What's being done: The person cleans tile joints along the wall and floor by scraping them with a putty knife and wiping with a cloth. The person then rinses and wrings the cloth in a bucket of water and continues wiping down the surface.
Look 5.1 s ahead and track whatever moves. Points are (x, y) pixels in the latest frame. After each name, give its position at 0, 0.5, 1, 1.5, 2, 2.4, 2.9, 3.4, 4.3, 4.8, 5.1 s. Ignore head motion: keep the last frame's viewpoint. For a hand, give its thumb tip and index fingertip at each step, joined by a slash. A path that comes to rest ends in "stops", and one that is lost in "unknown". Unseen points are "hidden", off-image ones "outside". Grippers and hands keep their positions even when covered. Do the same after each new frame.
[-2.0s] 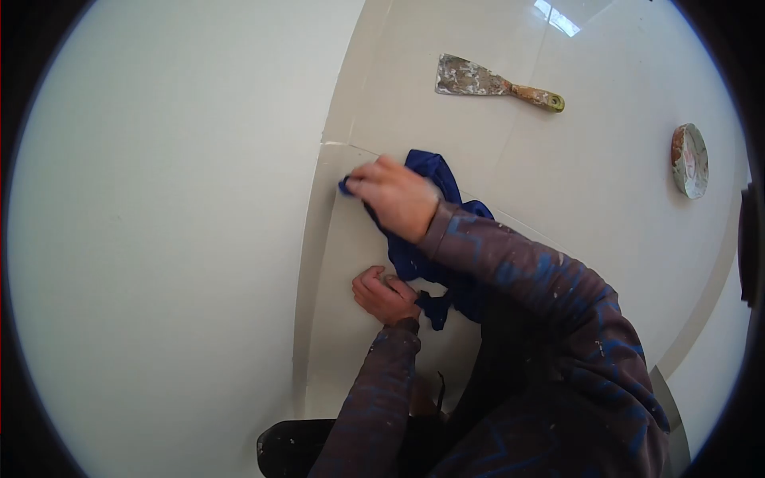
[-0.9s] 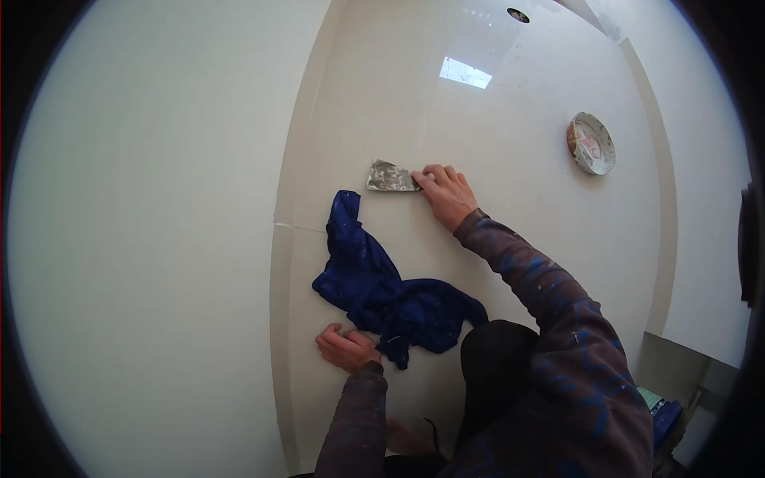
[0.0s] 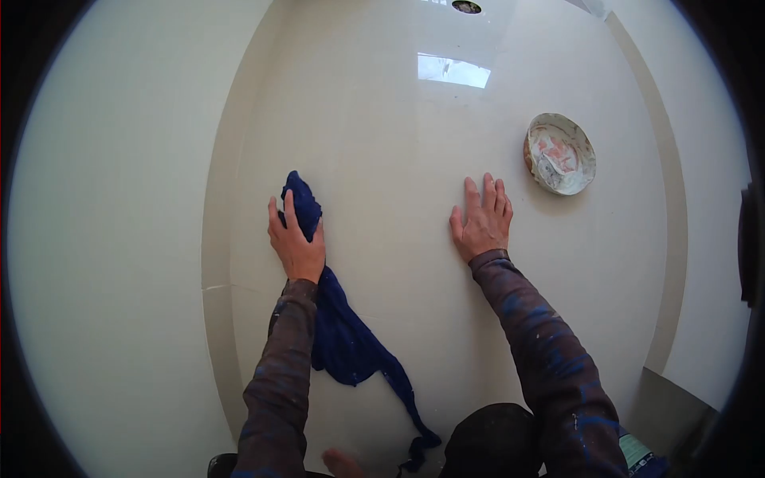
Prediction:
blue cloth: (335, 313) (365, 174) (337, 291) (354, 393) (348, 374) (329, 401) (344, 472) outside outside outside outside
paint-stained putty knife: (541, 350) (545, 356) (548, 360) (548, 360) (548, 360) (548, 360) (548, 360) (548, 360) (559, 338) outside outside
left hand: (317, 220)/(288, 191) (352, 82)/(339, 68) (288, 294)/(269, 279) (315, 426)/(292, 423) (317, 424)/(292, 420) (320, 467)/(302, 459) outside outside outside stops
right hand: (459, 208)/(472, 178) (462, 211)/(471, 178) (462, 203)/(467, 173) (457, 193)/(461, 165) (258, 358)/(240, 340) (270, 423)/(254, 412) outside outside (544, 339)/(569, 323) outside outside

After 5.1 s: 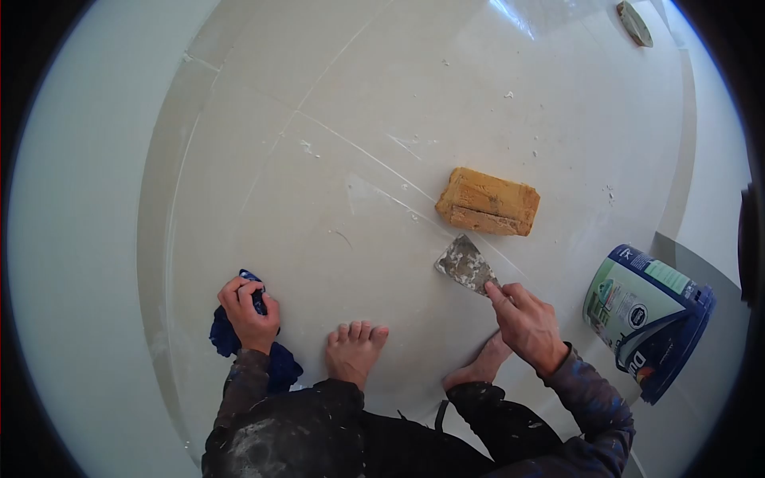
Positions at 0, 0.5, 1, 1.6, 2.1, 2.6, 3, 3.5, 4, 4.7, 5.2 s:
blue cloth: (227, 335) (225, 337) (222, 339) (219, 339) (218, 338) (216, 337) (217, 339) (217, 342) (215, 344) (284, 239) (253, 297)
paint-stained putty knife: (484, 281) (420, 221) (319, 162) (304, 141) (287, 134) (344, 170) (318, 191) (315, 208) (371, 141) (411, 119) (255, 113)
left hand: (264, 296)/(257, 286) (262, 295)/(256, 286) (261, 295)/(256, 287) (260, 296)/(253, 288) (260, 295)/(252, 287) (259, 295)/(252, 288) (258, 295)/(252, 288) (257, 295)/(250, 288) (249, 294)/(239, 281) (268, 88)/(273, 83) (193, 282)/(195, 278)
right hand: (502, 313)/(486, 287) (445, 254)/(421, 226) (339, 185)/(320, 167) (315, 165)/(303, 151) (308, 161)/(292, 145) (358, 199)/(340, 183) (335, 221)/(318, 202) (326, 236)/(311, 218) (370, 175)/(362, 144) (405, 155)/(406, 123) (267, 125)/(251, 114)

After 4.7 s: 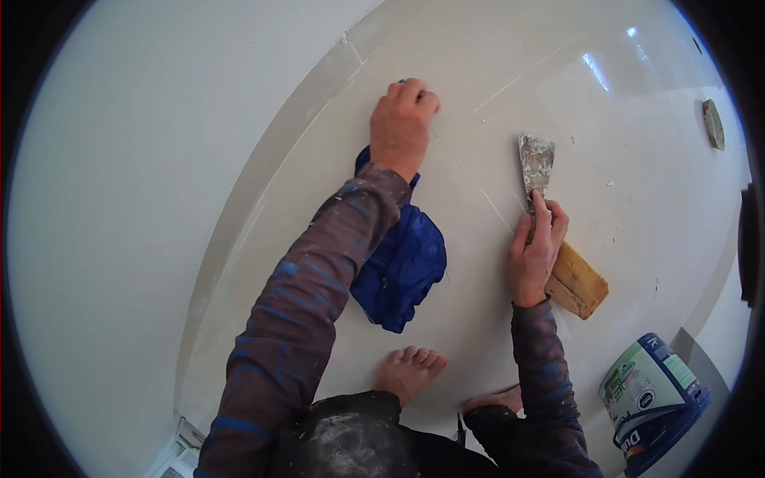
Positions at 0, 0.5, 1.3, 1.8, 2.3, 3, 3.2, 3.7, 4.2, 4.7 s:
blue cloth: (400, 261) (334, 298) (331, 298) (323, 303) (320, 310) (362, 136) (346, 138) (349, 137) (351, 123) (349, 132)
paint-stained putty knife: (537, 185) (405, 128) (374, 129) (420, 116) (498, 127) stops
left hand: (425, 110)/(432, 107) (272, 264)/(275, 261) (273, 269)/(273, 266) (273, 274)/(265, 263) (289, 285)/(280, 273) (285, 253)/(281, 238) (289, 249)/(289, 244) (287, 255)/(290, 250) stops
right hand: (527, 218)/(538, 192) (424, 150)/(408, 131) (376, 151)/(367, 135) (414, 146)/(408, 114) (350, 298)/(355, 273) (413, 13)/(405, 22) (357, 44)/(375, 32) (356, 64)/(366, 45) (358, 52)/(367, 32) (356, 61)/(363, 43)

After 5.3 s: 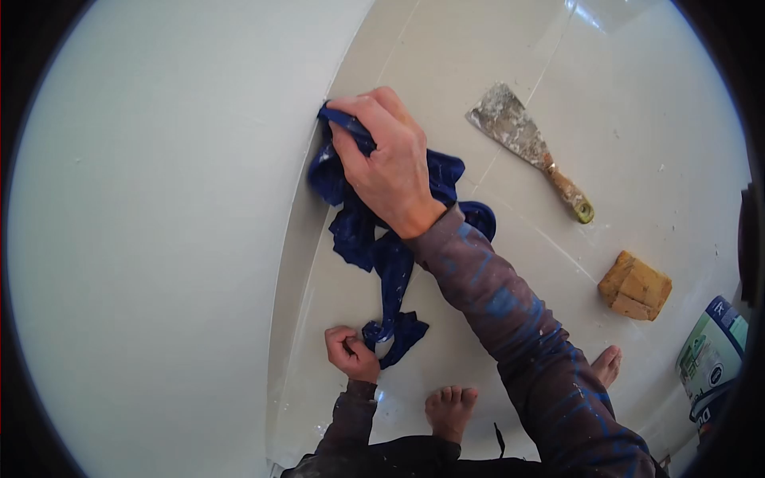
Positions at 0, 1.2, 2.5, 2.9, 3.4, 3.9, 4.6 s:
blue cloth: (365, 227) (411, 257) (392, 228) (386, 192) (372, 201) (370, 241) (403, 269)
left hand: (350, 333)/(353, 329) (348, 333)/(351, 332) (355, 327)/(339, 304) (360, 299)/(354, 288) (358, 297)/(353, 288) (360, 302)/(356, 294) (354, 299)/(330, 287)
right hand: (337, 134)/(335, 113) (328, 262)/(332, 257) (405, 88)/(415, 73) (372, 101)/(379, 65) (387, 99)/(386, 77) (371, 126)/(375, 115) (551, 178)/(562, 146)

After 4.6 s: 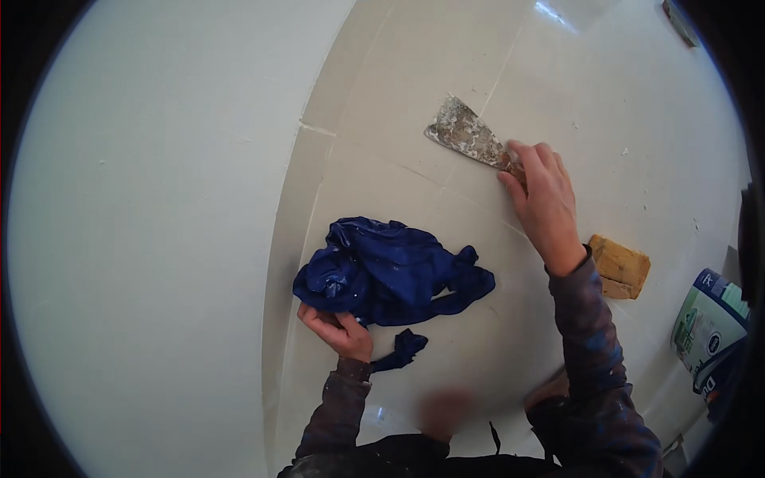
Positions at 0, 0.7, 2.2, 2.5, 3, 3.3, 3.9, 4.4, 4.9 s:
blue cloth: (382, 272) (378, 273) (381, 272) (384, 271) (400, 274) (379, 291) (391, 303) (415, 304) (414, 303)
paint-stained putty knife: (493, 151) (409, 107) (408, 104) (458, 65) (438, 209) (437, 312) (470, 287) (535, 308) (587, 265)
left hand: (338, 303)/(316, 294) (337, 303)/(317, 294) (336, 302)/(317, 293) (337, 303)/(319, 295) (343, 257)/(330, 246) (320, 246)/(312, 242) (351, 229)/(341, 222) (354, 242)/(333, 231) (355, 269)/(318, 241)
right hand: (511, 174)/(518, 143) (426, 120)/(427, 112) (426, 118)/(427, 112) (485, 94)/(486, 73) (492, 238)/(481, 206) (472, 335)/(460, 310) (529, 311)/(508, 282) (582, 331)/(571, 305) (612, 295)/(615, 277)

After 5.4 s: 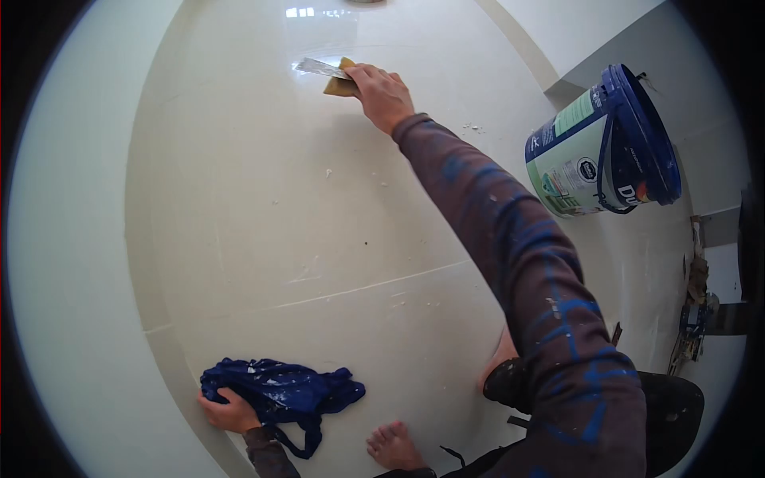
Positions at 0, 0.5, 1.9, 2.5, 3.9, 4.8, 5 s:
blue cloth: (285, 391) (272, 392) (453, 119) (497, 370) (642, 150) (625, 166) hidden
paint-stained putty knife: (335, 72) (327, 117) stops
yellow-brown sponge block: (344, 81) (357, 93) stops
left hand: (217, 389)/(201, 390) (211, 391)/(198, 392) (452, 102)/(441, 95) (496, 389)/(496, 375) (654, 120)/(642, 84) (618, 170)/(608, 177) (573, 192)/(568, 207)
right hand: (357, 86)/(350, 71) (301, 396)/(270, 369) (454, 94)/(456, 84) (497, 380)/(504, 370) (647, 150)/(644, 144) (634, 157)/(627, 150) (574, 199)/(567, 190)

